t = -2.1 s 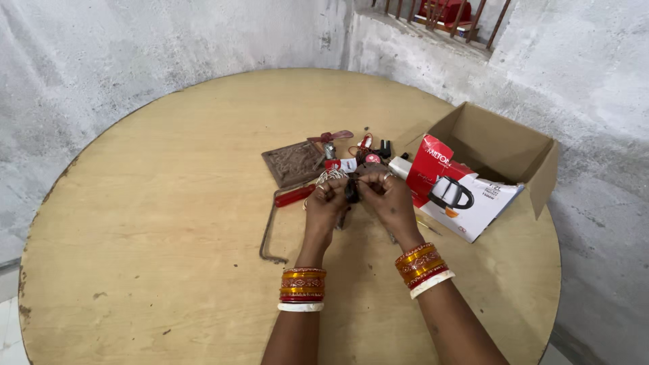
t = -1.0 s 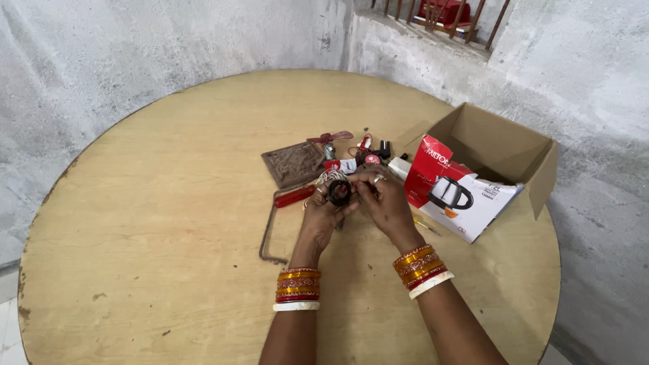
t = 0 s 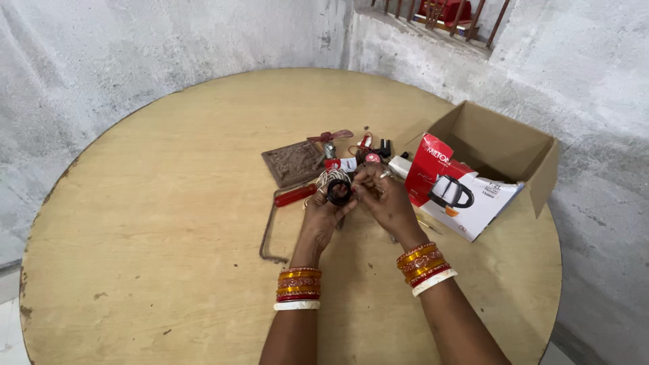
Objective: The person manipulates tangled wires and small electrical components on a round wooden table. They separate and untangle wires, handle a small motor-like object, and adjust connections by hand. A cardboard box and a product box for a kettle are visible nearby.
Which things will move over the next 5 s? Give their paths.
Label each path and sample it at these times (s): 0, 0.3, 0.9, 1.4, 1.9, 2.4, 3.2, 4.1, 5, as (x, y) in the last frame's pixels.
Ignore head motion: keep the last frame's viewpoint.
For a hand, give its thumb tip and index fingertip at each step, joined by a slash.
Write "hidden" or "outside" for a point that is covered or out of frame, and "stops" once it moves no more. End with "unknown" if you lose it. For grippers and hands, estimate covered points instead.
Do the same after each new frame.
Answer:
coiled black and red wire: (340, 192) (340, 192) (339, 191) (339, 193) (339, 195) (342, 191) (349, 190) (358, 198) (351, 209)
left hand: (342, 194)/(345, 184) (344, 191)/(347, 182) (341, 189)/(345, 183) (342, 192)/(346, 185) (344, 195)/(346, 187) (345, 191)/(344, 184) (346, 189)/(347, 187) (356, 192)/(364, 185) (351, 191)/(355, 196)
right hand: (356, 188)/(359, 181) (357, 187)/(359, 182) (356, 186)/(355, 176) (358, 186)/(355, 185) (358, 190)/(357, 191) (358, 187)/(356, 181) (357, 185)/(359, 182) (378, 172)/(369, 172) (369, 179)/(366, 187)

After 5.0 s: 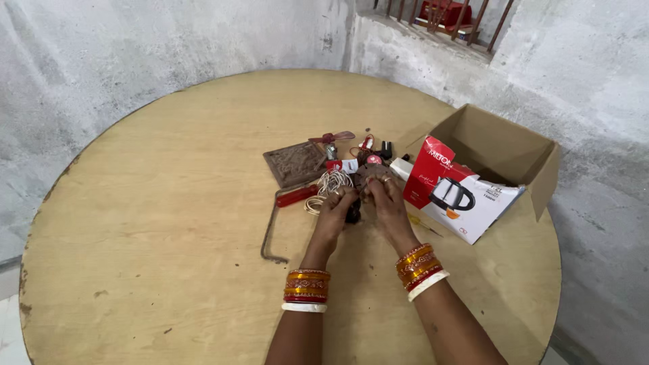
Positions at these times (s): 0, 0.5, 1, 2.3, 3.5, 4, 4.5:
coiled black and red wire: (353, 210) (353, 214) (368, 208) (423, 157) hidden hidden hidden
tangled white wire: (334, 182) (334, 182) (334, 182) (334, 182) (340, 186) (354, 183) (351, 194)
left hand: (353, 192)/(357, 197) (351, 193)/(355, 202) (363, 207)/(365, 203) (409, 163)/(412, 147) (319, 198)/(326, 188) (311, 196)/(316, 184) (335, 195)/(344, 198)
right hand: (372, 180)/(368, 188) (360, 190)/(357, 192) (381, 188)/(368, 191) (438, 155)/(439, 145) (358, 178)/(361, 172) (369, 187)/(372, 173) (363, 195)/(360, 182)

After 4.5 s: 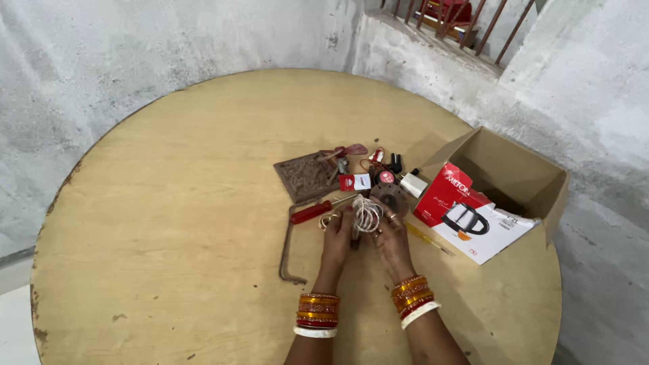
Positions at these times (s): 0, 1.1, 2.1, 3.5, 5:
tangled white wire: (366, 214) (358, 216) (347, 212) stops
left hand: (347, 211)/(354, 213) (352, 212)/(349, 195) (331, 206)/(329, 196) (348, 214)/(334, 202) (345, 213)/(338, 199)
right hand: (376, 213)/(372, 199) (376, 211)/(372, 206) (404, 207)/(400, 199) (361, 224)/(360, 210) (360, 221)/(367, 214)

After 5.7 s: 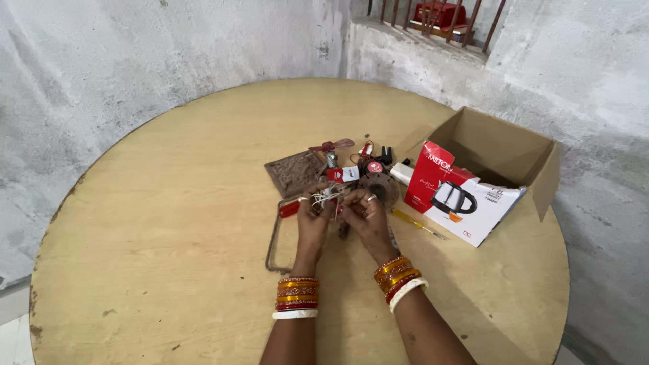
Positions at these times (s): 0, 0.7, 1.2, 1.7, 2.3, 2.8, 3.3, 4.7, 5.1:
tangled white wire: (327, 199) (338, 213) (344, 198) (347, 201) (373, 201) (374, 195) (336, 202) (316, 209) (315, 210)
left hand: (332, 203)/(325, 185) (332, 204)/(338, 195) (318, 198)/(320, 190) (279, 199)/(291, 203) (316, 194)/(315, 188) (360, 211)/(359, 205) (320, 191)/(327, 189) (336, 187)/(336, 178) (340, 191)/(344, 183)
right hand: (343, 209)/(346, 202) (349, 204)/(342, 190) (371, 194)/(374, 184) (408, 194)/(400, 186) (409, 197)/(398, 188) (401, 190)/(384, 180) (348, 203)/(346, 187) (392, 186)/(369, 181) (377, 189)/(373, 183)

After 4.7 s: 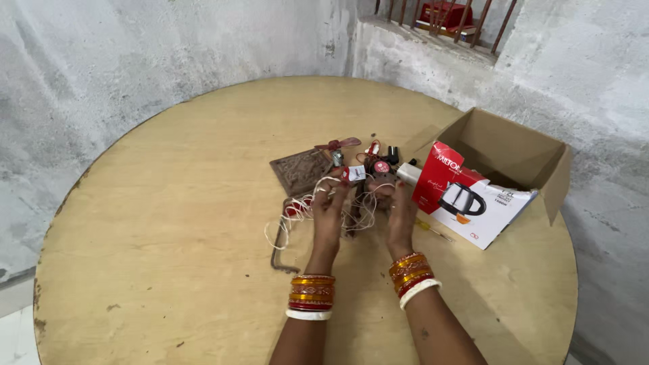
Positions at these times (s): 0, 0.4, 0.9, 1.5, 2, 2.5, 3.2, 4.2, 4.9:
tangled white wire: (322, 208) (321, 210) (312, 211) (311, 210) (310, 214) (315, 213) (328, 227) (331, 221) (326, 217)
left hand: (342, 187)/(343, 177) (347, 190)/(350, 182) (327, 192)/(329, 188) (335, 193)/(343, 215) (343, 194)/(341, 188) (358, 213)/(353, 221) (322, 194)/(329, 207) (339, 198)/(339, 204) (353, 208)/(352, 217)
right hand: (399, 186)/(376, 181) (384, 189)/(380, 184) (349, 213)/(339, 217) (372, 198)/(360, 194) (378, 201)/(366, 199) (378, 190)/(369, 181) (349, 212)/(344, 217) (371, 200)/(358, 194) (370, 198)/(362, 188)

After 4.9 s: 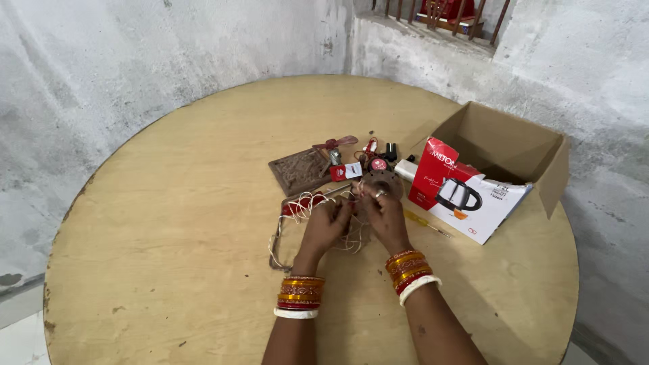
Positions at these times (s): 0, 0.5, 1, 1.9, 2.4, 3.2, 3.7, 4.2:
tangled white wire: (322, 215) (329, 220) (329, 210) (337, 222) (329, 209) (345, 221) (338, 210) (341, 226)
left hand: (349, 206)/(349, 214) (336, 198)/(336, 202) (347, 207)/(340, 219) (338, 200)/(333, 197) (361, 220)/(356, 223) (335, 198)/(335, 206) (356, 216)/(354, 215) (337, 201)/(331, 202)
right hand: (365, 195)/(358, 185) (349, 210)/(346, 210) (379, 187)/(370, 181) (361, 205)/(353, 209) (376, 187)/(368, 180) (372, 196)/(368, 195) (363, 193)/(356, 183) (353, 209)/(346, 214)

